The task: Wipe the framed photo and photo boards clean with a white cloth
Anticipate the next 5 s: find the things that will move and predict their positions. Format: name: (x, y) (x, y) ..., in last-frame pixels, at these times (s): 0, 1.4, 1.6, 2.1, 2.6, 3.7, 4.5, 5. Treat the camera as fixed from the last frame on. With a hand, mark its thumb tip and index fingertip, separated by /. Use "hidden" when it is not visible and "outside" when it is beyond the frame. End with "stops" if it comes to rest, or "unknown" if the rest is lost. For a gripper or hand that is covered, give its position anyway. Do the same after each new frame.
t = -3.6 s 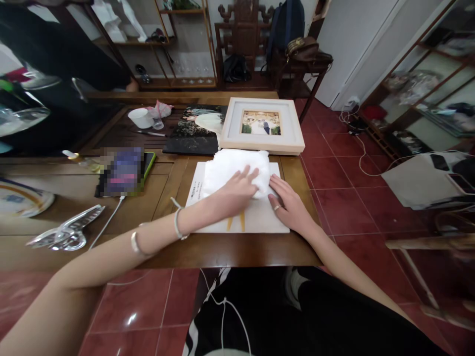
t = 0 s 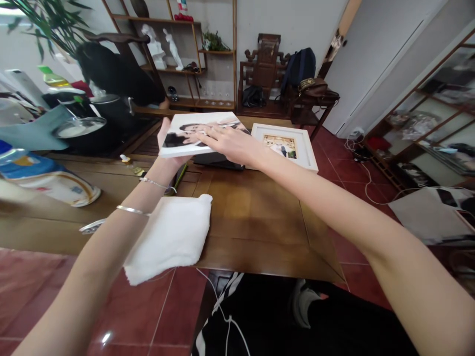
white photo board with couple portrait: (204, 133) (199, 110) (188, 100) (202, 132) (217, 150) (222, 153) (227, 153) (226, 151)
dark wedding photo board: (215, 159) (202, 151) (182, 170) (213, 238) (222, 237) (223, 240) (289, 215) (289, 219)
left hand: (179, 124)/(199, 121) (191, 162)/(190, 154) (165, 186)/(169, 173) (178, 273)/(169, 260) (207, 278)/(190, 273) (195, 280)/(184, 270) (234, 190)/(231, 195) (226, 172)/(220, 174)
right hand: (224, 142)/(195, 136) (220, 128)/(196, 113) (225, 119)/(200, 102) (219, 137)/(195, 131) (216, 157)/(205, 150) (226, 149)/(220, 143) (325, 199)/(320, 201) (324, 202)/(317, 201)

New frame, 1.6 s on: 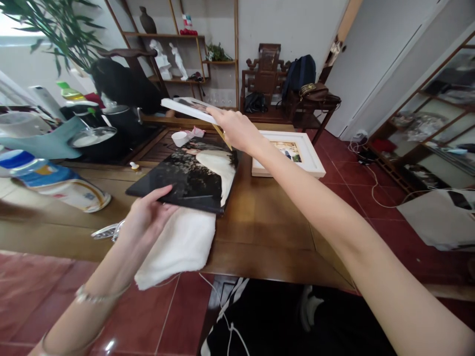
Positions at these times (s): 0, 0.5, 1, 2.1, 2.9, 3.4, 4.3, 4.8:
white cloth: (180, 243) (180, 243) (180, 243) (180, 243) (180, 243) (180, 243) (181, 235) (183, 230)
white photo board with couple portrait: (194, 110) (208, 139) (222, 155) (227, 158) (232, 159) stops
dark wedding photo board: (189, 176) (219, 243) (228, 242) (229, 244) (296, 220) (295, 223) (271, 220) (271, 220)
left hand: (173, 191)/(176, 179) (186, 277)/(177, 264) (214, 283)/(197, 277) (203, 285)/(191, 275) (239, 194)/(236, 199) (230, 176)/(225, 178) (183, 267)/(185, 242) (189, 251)/(189, 254)
right hand: (230, 126)/(205, 111) (224, 143)/(200, 138) (221, 162)/(210, 156) (231, 155)/(224, 149) (330, 203)/(325, 204) (329, 206)/(322, 204) (314, 210)/(314, 203) (316, 216)/(316, 205)

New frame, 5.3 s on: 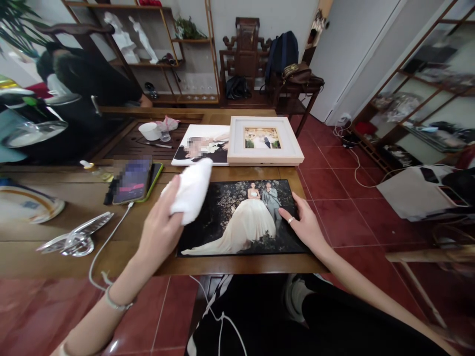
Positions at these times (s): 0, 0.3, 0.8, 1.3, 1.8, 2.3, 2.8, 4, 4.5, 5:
white cloth: (189, 191) (184, 196) (186, 189) (190, 232) (191, 191) (199, 228) (194, 195) (231, 250) (228, 187) (239, 233)
left hand: (179, 217)/(184, 223) (196, 208)/(201, 212) (193, 206)/(203, 209) (193, 254)/(199, 271) (195, 210)/(205, 216) (200, 250)/(207, 264) (201, 218)/(209, 226) (247, 280)/(245, 280) (238, 202)/(246, 201) (253, 255)/(256, 255)
right hand: (279, 209)/(286, 190) (276, 209)/(280, 191) (272, 213)/(269, 201) (270, 212)/(269, 197) (268, 210)/(266, 196) (268, 211)/(266, 196) (268, 210)/(265, 196) (271, 209)/(265, 196) (272, 207)/(265, 196) (274, 205)/(265, 194)

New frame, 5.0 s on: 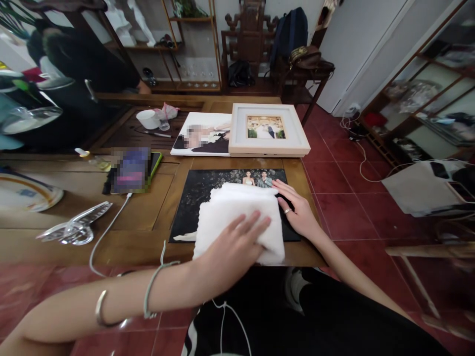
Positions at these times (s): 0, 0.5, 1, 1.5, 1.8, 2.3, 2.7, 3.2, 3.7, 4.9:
white cloth: (240, 225) (272, 170) (235, 185) (246, 216) (247, 188) (231, 228) (194, 171) (187, 230) (185, 172) (207, 203)
left hand: (254, 248)/(257, 247) (288, 180)/(282, 185) (249, 199)/(253, 199) (265, 234)/(268, 230) (266, 207)/(268, 204) (243, 256)/(251, 256) (204, 191)/(207, 195) (190, 255)/(189, 277) (196, 190)/(202, 193) (221, 231)/(221, 236)
right hand: (277, 198)/(268, 186) (278, 198)/(268, 186) (281, 195)/(271, 183) (281, 196)/(272, 183) (288, 193)/(279, 178) (275, 199)/(268, 184) (275, 200)/(271, 185) (274, 202)/(270, 186) (271, 205)/(268, 187) (270, 205)/(268, 187)

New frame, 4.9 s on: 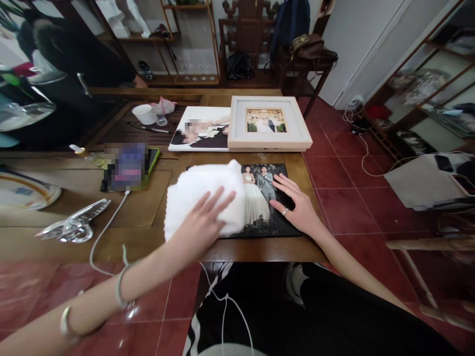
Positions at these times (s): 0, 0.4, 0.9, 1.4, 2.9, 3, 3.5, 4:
white cloth: (206, 200) (211, 206) (221, 206) (223, 179) (239, 232) (239, 221) (255, 209) (206, 224)
left hand: (221, 227)/(221, 232) (222, 235)/(231, 235) (238, 235)/(237, 237) (237, 203)/(246, 198) (260, 258)/(260, 252) (256, 245)/(259, 239) (282, 232)/(279, 225) (215, 251)/(228, 257)
right hand: (270, 201)/(268, 182) (271, 201)/(268, 182) (271, 201)/(268, 182) (271, 201)/(268, 183) (277, 195)/(268, 181) (277, 194)/(269, 181) (289, 189)/(278, 173) (272, 200)/(268, 182)

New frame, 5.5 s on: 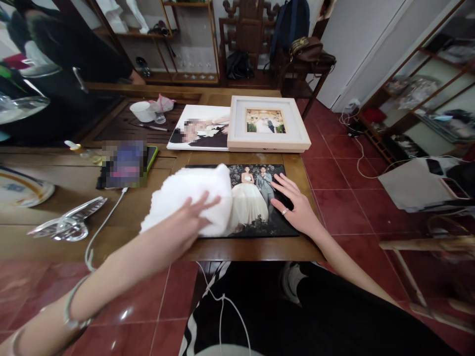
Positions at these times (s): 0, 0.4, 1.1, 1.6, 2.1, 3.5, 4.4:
white cloth: (189, 203) (210, 201) (228, 240) (226, 175) (232, 245) (220, 206) (244, 223)
left hand: (196, 229)/(209, 232) (209, 226)/(226, 233) (240, 268)/(244, 265) (234, 197)/(243, 194) (251, 279)/(248, 274) (230, 232)/(239, 228) (262, 253)/(266, 243)
right hand: (272, 199)/(268, 183) (272, 200)/(268, 183) (272, 200)/(268, 182) (272, 199)/(271, 179) (273, 198)/(270, 179) (275, 197)/(271, 178) (280, 192)/(271, 178)

